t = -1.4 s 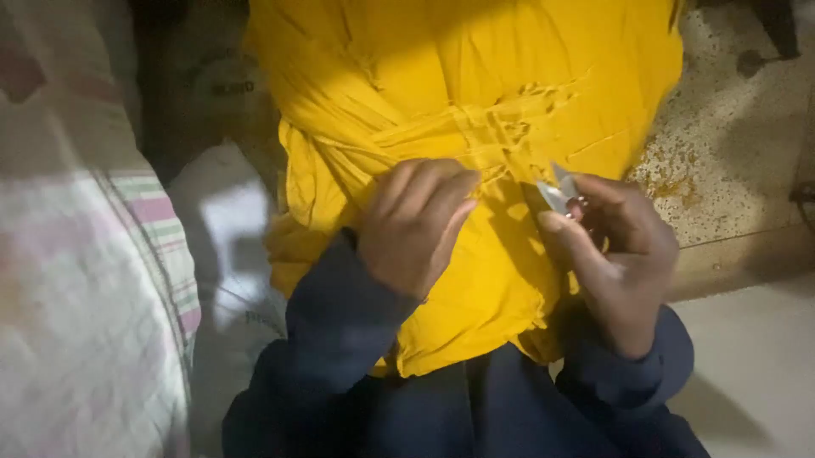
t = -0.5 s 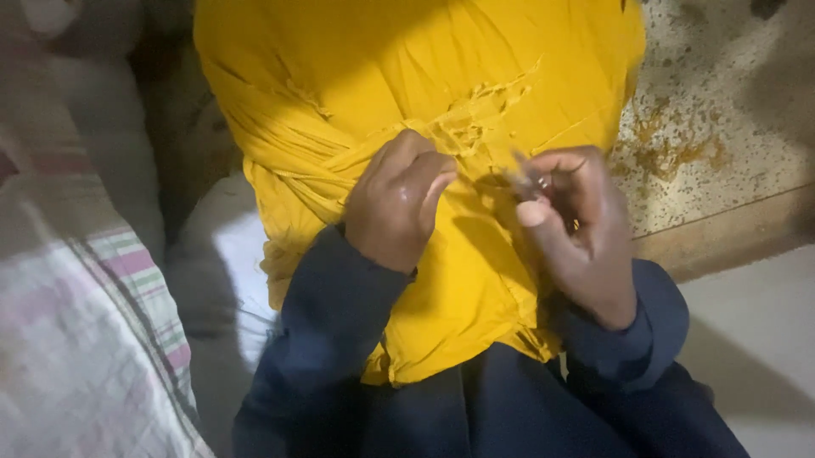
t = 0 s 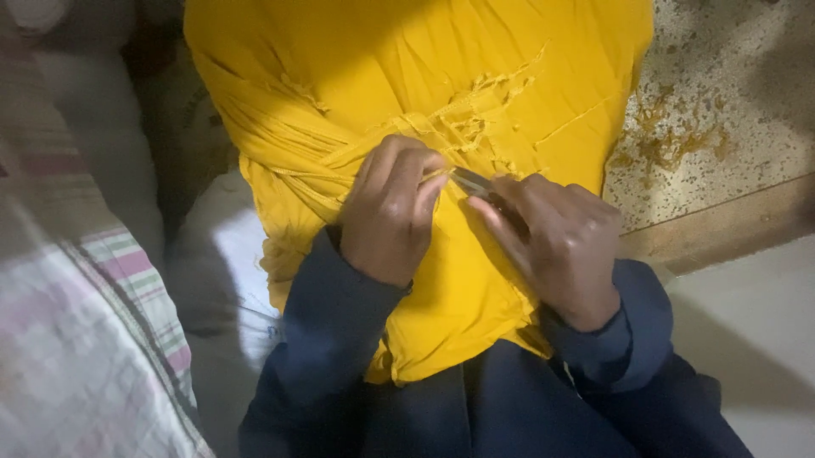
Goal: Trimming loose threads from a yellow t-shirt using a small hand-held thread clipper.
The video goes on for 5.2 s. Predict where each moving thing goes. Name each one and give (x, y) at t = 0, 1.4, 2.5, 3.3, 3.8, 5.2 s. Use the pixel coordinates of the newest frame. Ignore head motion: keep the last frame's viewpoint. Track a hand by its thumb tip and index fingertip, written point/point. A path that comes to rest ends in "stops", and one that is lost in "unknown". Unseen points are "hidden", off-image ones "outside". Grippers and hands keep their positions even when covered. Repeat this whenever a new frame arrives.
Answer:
small metal thread clipper: (485, 191) hidden (503, 234) (474, 229) (485, 230) (499, 230)
yellow t-shirt: (427, 159) (427, 145) (412, 156) (390, 157) stops
left hand: (434, 176)/(437, 167) (458, 175)/(446, 169) (448, 238)/(462, 230) (422, 235)/(434, 226) stops
right hand: (469, 201)/(494, 191) (639, 139)/(634, 132) (477, 239)/(484, 217) (465, 239)/(479, 217) (472, 244)/(491, 225) (478, 243)/(499, 210)

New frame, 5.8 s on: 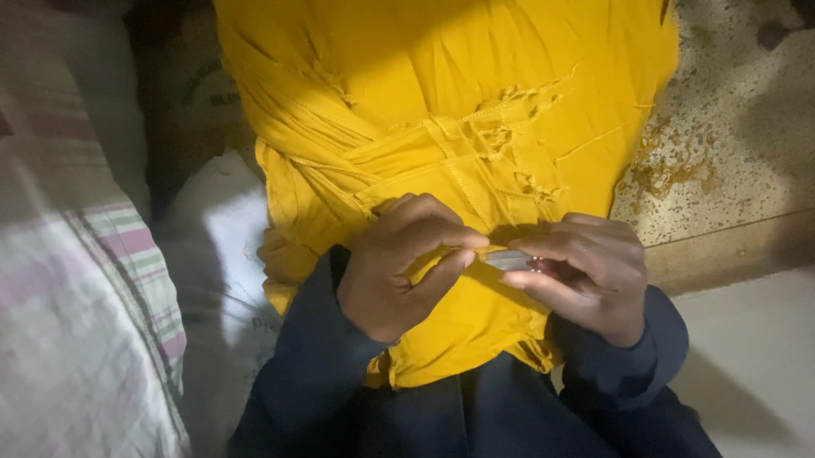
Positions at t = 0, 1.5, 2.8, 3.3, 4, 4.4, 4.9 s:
small metal thread clipper: (525, 262) (606, 250) (523, 229) (511, 233) (519, 237) (503, 244) (503, 242)
yellow t-shirt: (443, 163) (439, 165) (466, 156) (453, 153) (445, 159) (440, 159) (438, 159)
left hand: (470, 254)/(485, 244) (206, 290)/(207, 301) (473, 216)/(481, 211) (466, 226)/(476, 220) (461, 236)/(474, 227) (452, 232)/(467, 225) (447, 238)/(466, 223)
right hand: (499, 272)/(512, 248) (578, 267)/(580, 224) (518, 243)/(521, 240) (503, 247)/(501, 233) (510, 248)/(510, 232) (482, 255)/(512, 230) (483, 254)/(518, 235)

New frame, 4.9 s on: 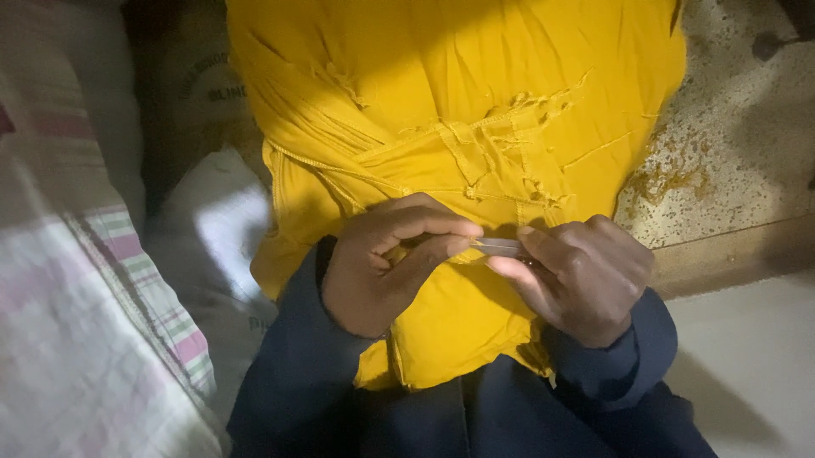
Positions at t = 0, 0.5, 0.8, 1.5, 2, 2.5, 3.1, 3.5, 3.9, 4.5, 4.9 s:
small metal thread clipper: (512, 249) (587, 247) (588, 222) (702, 159) (584, 274) (573, 268) (564, 272) (565, 279) (573, 282) (590, 277) (568, 288)
left hand: (460, 245)/(478, 230) (395, 285)/(406, 283) (225, 302)/(227, 310) (506, 229)/(495, 196) (551, 242)/(556, 244) (546, 258)/(565, 255) (528, 270)/(555, 267) (527, 275)/(554, 271) (533, 282)/(563, 283) (543, 287)/(573, 287) (539, 283)/(565, 281)
right hand: (492, 260)/(526, 242) (576, 255)/(584, 231) (546, 235)/(564, 194) (679, 136)/(675, 134) (567, 282)/(572, 260) (558, 275)/(561, 259) (547, 276)/(556, 259) (541, 286)/(559, 264) (550, 285)/(562, 269) (586, 281)/(576, 266) (546, 305)/(562, 271)

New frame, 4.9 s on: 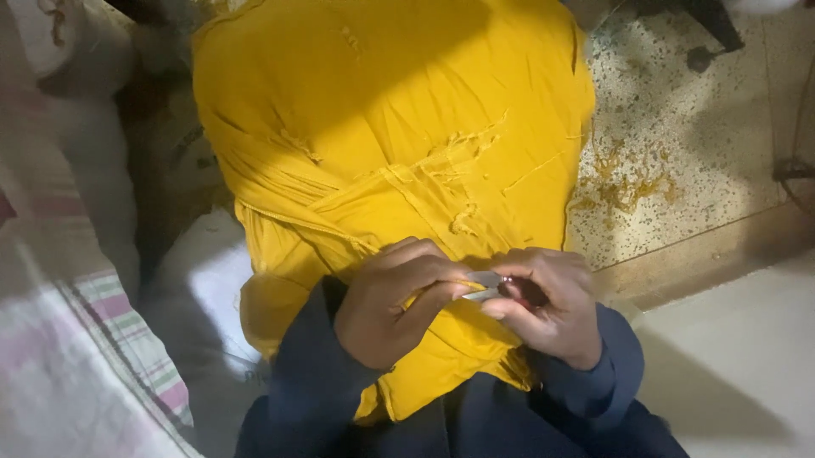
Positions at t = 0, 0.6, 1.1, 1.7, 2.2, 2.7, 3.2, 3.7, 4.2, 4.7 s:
small metal thread clipper: (497, 286) (498, 285) (492, 290) (551, 274) (450, 268) (350, 262) (372, 222) (396, 178) (494, 185) (483, 208)
left hand: (456, 281)/(479, 277) (457, 296)/(472, 289) (453, 298)/(461, 294) (199, 411)/(261, 400) (242, 334)/(238, 320) (249, 260)/(262, 262) (184, 333)/(182, 310) (307, 260)/(308, 225) (375, 223)/(381, 202) (390, 224)/(392, 217)
right hand: (478, 304)/(492, 273) (486, 296)/(490, 279) (476, 306)/(486, 279) (547, 286)/(541, 261) (507, 210)/(498, 201) (345, 287)/(342, 252) (370, 211)/(379, 177) (361, 203)/(362, 196) (465, 182)/(463, 175) (467, 220)/(471, 193)

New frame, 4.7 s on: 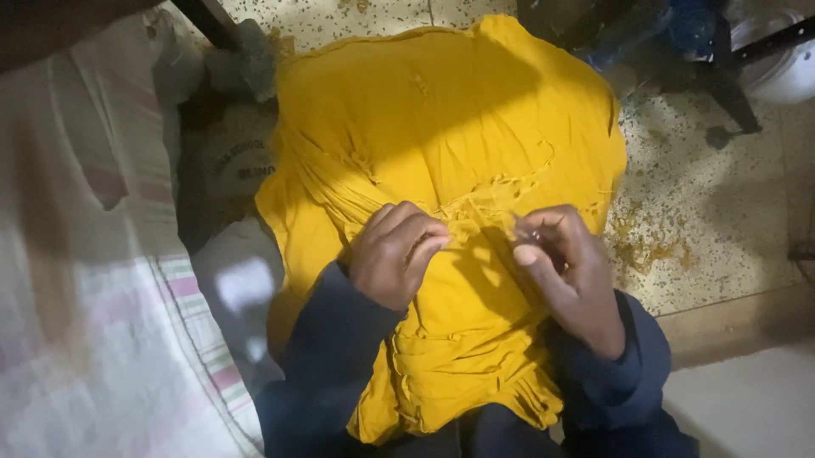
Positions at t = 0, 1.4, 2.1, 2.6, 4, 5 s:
small metal thread clipper: (532, 235) (485, 260) (484, 248) (480, 271) (516, 270) hidden
left hand: (444, 241)/(445, 235) (445, 263)/(440, 263) (442, 256)/(445, 257) (439, 250)/(448, 247) (420, 273)/(431, 274) (324, 306)/(336, 298)
right hand: (517, 244)/(521, 222) (479, 267)/(456, 244) (477, 256)/(471, 241) (473, 284)/(477, 276) (494, 281)/(499, 250) (543, 236)/(528, 223)

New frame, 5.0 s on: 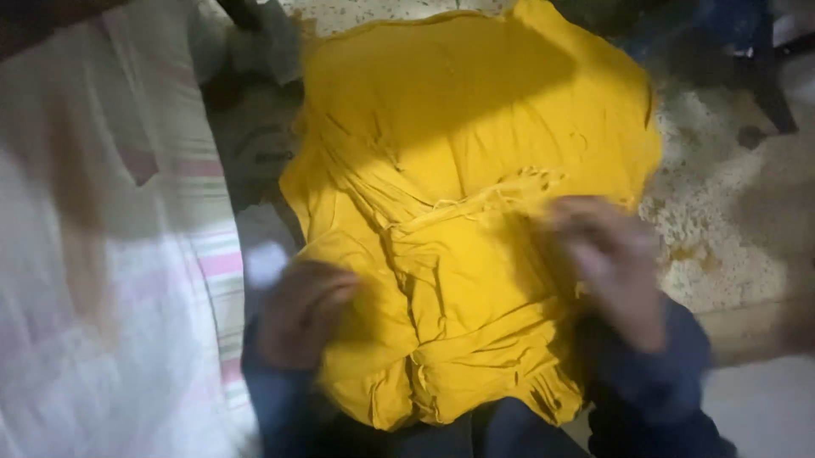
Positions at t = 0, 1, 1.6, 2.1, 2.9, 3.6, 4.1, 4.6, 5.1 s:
small metal thread clipper: hidden (534, 257) (540, 299) (540, 299) (539, 298) (532, 300) (535, 301) (582, 296) (584, 277)
yellow t-shirt: (471, 206) (477, 200) (482, 203) (488, 216) (493, 222) (497, 210) (494, 212) (494, 202) (467, 211)
left hand: (346, 289)/(358, 282) (449, 265)/(459, 248) (490, 289)/(485, 274) (473, 292)/(470, 284) (499, 304)/(504, 293) (490, 278)/(486, 281) (488, 278)/(490, 278) (359, 215)/(348, 204) (451, 333)/(471, 325)
right hand: (576, 229)/(562, 215) (514, 274)/(508, 262) (523, 305)/(510, 296) (500, 294)/(503, 303) (529, 302)/(526, 294) (511, 315)/(525, 302) (517, 310)/(531, 299) (552, 316)/(563, 273) (552, 285)/(565, 252)

